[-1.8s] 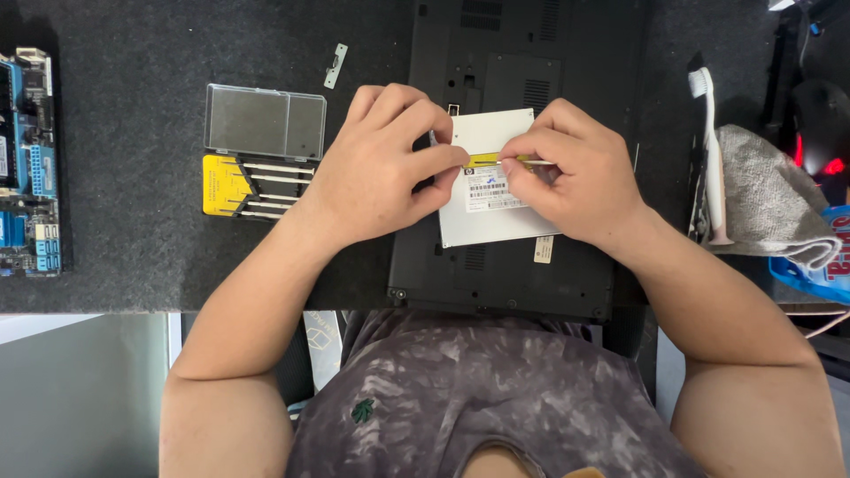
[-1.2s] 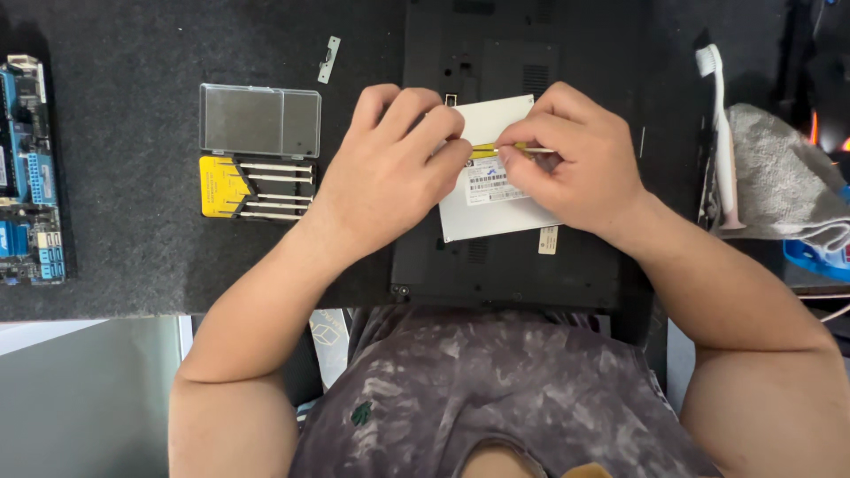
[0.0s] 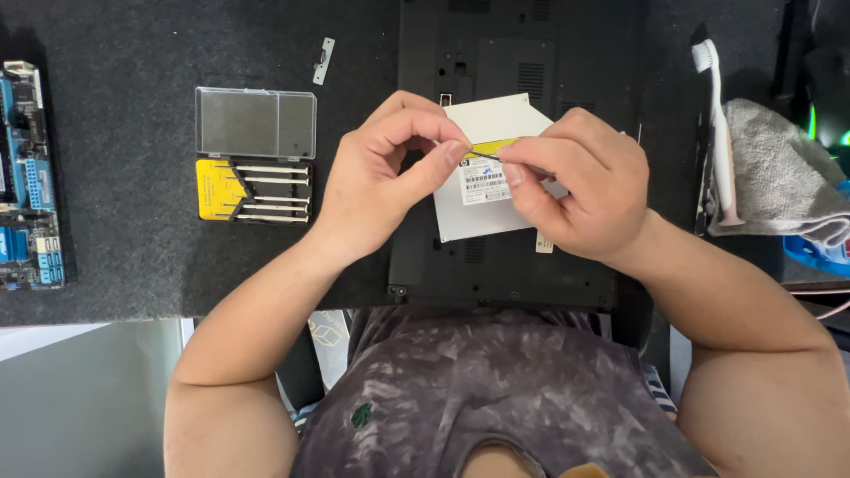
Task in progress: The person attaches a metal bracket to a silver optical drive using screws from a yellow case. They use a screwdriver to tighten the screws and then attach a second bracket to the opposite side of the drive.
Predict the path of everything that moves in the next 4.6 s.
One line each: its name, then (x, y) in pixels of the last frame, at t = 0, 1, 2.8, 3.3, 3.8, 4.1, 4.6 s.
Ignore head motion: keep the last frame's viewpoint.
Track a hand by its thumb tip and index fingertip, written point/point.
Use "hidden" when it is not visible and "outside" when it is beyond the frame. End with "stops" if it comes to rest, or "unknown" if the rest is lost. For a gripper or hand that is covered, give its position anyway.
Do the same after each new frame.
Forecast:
silver precision screwdriver: (499, 158) (500, 159) (248, 186) (246, 193) (244, 201) (242, 206) hidden
silver precision screwdriver: (272, 200) (272, 200) (272, 200) (262, 197) (261, 192) (454, 192) (518, 173)
right hand: (516, 157)/(508, 153) (519, 153)/(509, 152) (272, 187)/(280, 187) (262, 191)/(241, 191) (231, 193)/(230, 195) (417, 180)/(417, 169) (511, 184)/(514, 167)

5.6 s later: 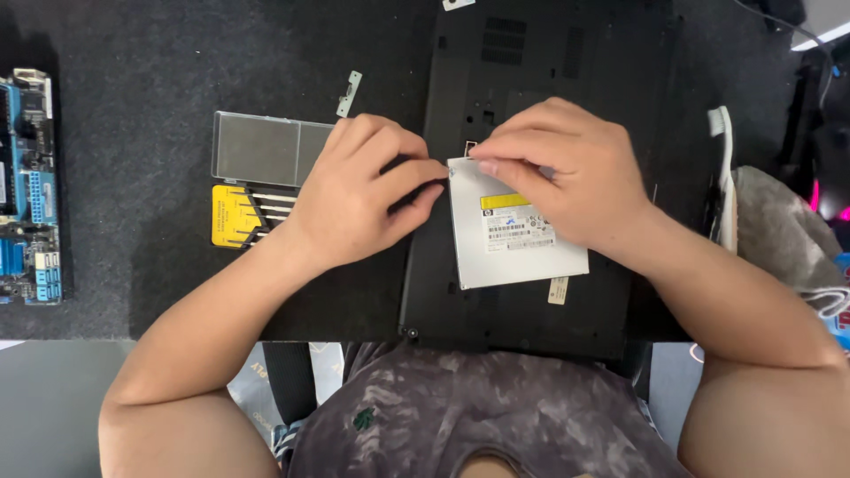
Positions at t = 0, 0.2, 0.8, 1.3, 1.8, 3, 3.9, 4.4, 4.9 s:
silver precision screwdriver: (499, 161) (493, 164) (498, 165) (497, 166) (497, 167) (465, 169) (455, 172) (456, 173) hidden
left hand: (440, 181)/(440, 170) (441, 182)/(443, 171) (442, 182)/(444, 170) (441, 182)/(443, 170) (441, 181)/(442, 169) (458, 209)/(454, 168) stops
right hand: (488, 157)/(476, 157) (476, 160)/(464, 162) (481, 161)/(471, 163) (477, 163)/(469, 166) (477, 163)/(469, 168) (477, 158)/(457, 165) (469, 157)/(446, 166) (469, 161)/(448, 169) (477, 170)/(447, 170)

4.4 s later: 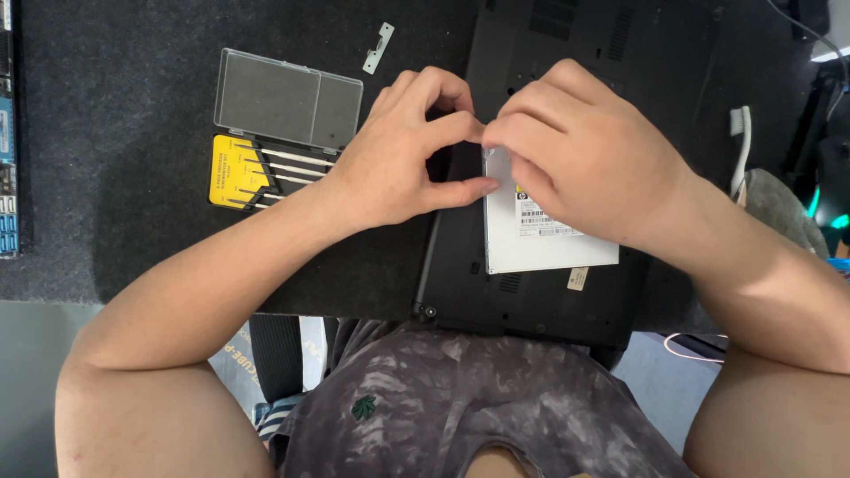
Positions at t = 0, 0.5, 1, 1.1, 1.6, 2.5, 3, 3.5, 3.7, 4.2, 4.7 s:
right hand: (517, 134)/(494, 141) (520, 146)/(491, 143) (522, 136)/(517, 160) (522, 135)/(517, 161) (521, 131)/(519, 160) (495, 141)/(494, 144) (521, 142)/(508, 158) (521, 151)/(474, 134) (525, 144)/(495, 153) (510, 145)/(502, 159) (521, 130)/(511, 147)

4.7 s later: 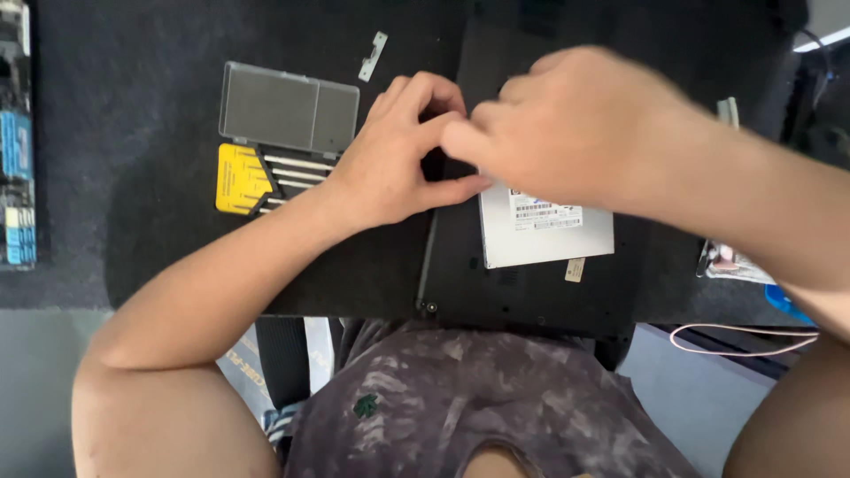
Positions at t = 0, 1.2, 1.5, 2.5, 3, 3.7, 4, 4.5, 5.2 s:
silver precision screwdriver: hidden (645, 141) (649, 138) (641, 138) (624, 139) (627, 137) (631, 137) (630, 136) (659, 118)
left hand: (482, 180)/(474, 136) (538, 142)/(530, 136) (588, 136)/(584, 128) (577, 117)/(585, 112) (576, 128)/(587, 123) (577, 131)/(591, 129) (577, 131)/(588, 128) (574, 132)/(593, 121) (566, 136)/(578, 131)
right hand: (510, 124)/(501, 141) (629, 129)/(637, 118) (628, 127)/(636, 116) (612, 132)/(624, 116) (592, 136)/(606, 118) (597, 132)/(608, 115) (600, 131)/(614, 113) (600, 131)/(612, 113) (638, 122)/(652, 96)

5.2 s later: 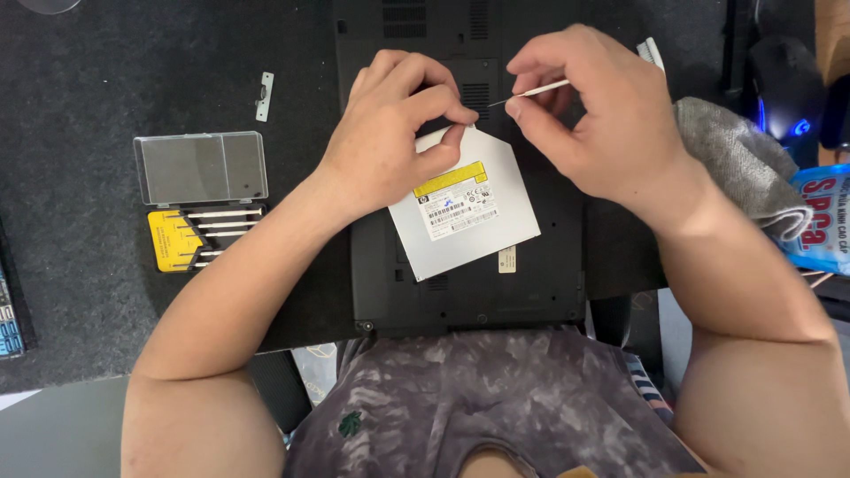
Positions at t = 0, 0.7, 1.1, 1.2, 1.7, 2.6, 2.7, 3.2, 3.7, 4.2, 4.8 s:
silver precision screwdriver: (534, 92) (495, 107) (493, 109) (492, 109) hidden hidden hidden hidden hidden (619, 105) hidden
left hand: (460, 129)/(468, 122) (461, 131)/(465, 124) (461, 131)/(464, 124) (461, 131)/(464, 124) (461, 127)/(460, 119) (451, 132)/(454, 111) (450, 131)/(453, 112) (448, 134)/(453, 116) (453, 132)/(456, 118) (461, 126)/(467, 113) outside
right hand: (516, 100)/(517, 71) (504, 105)/(480, 89) (499, 108)/(477, 93) (500, 108)/(478, 96) (508, 100)/(485, 121) (498, 112)/(467, 114) (495, 115)/(461, 115) (504, 109)/(478, 115) (502, 102)/(478, 113) (630, 83)/(631, 77) (597, 135)/(616, 126)

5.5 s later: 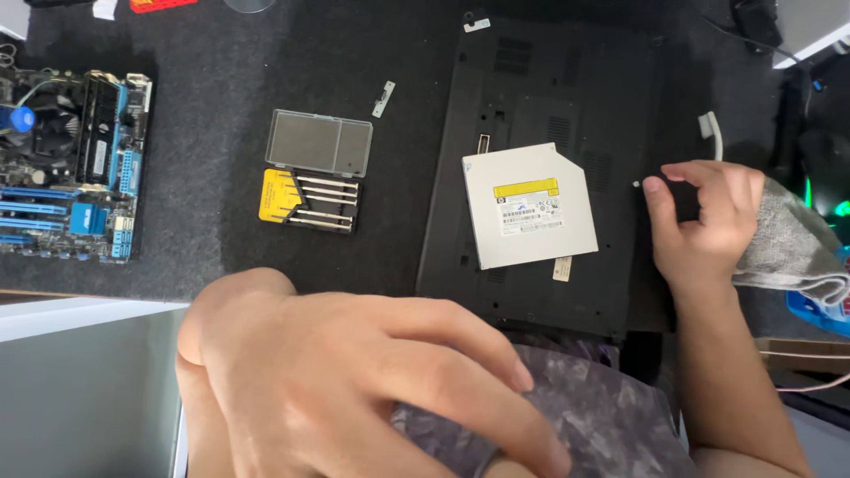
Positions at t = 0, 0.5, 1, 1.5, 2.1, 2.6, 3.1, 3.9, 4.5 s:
silver optical drive: (529, 207) (529, 207) (529, 207) (531, 203) (537, 220) (571, 186) (564, 184) (555, 174) (486, 116)
small metal bracket: (382, 98) (382, 97) (505, 96) (592, 113) (579, 112) (635, 138) (631, 137) (625, 134) (729, 9)
left hand: outside (385, 80)/(350, 84) (487, 93)/(488, 80) (528, 183)/(508, 116) (512, 234)/(486, 157) (550, 189)/(553, 160) (549, 174)/(553, 170) (563, 191)/(574, 151) (494, 129)/(466, 92)
right hand: (655, 174)/(668, 175) (661, 169)/(670, 174) (643, 168)/(652, 159) (595, 128)/(588, 112) (583, 116)/(571, 105) (651, 146)/(627, 124) (646, 145)/(626, 124) (617, 136)/(625, 122) (743, 5)/outside

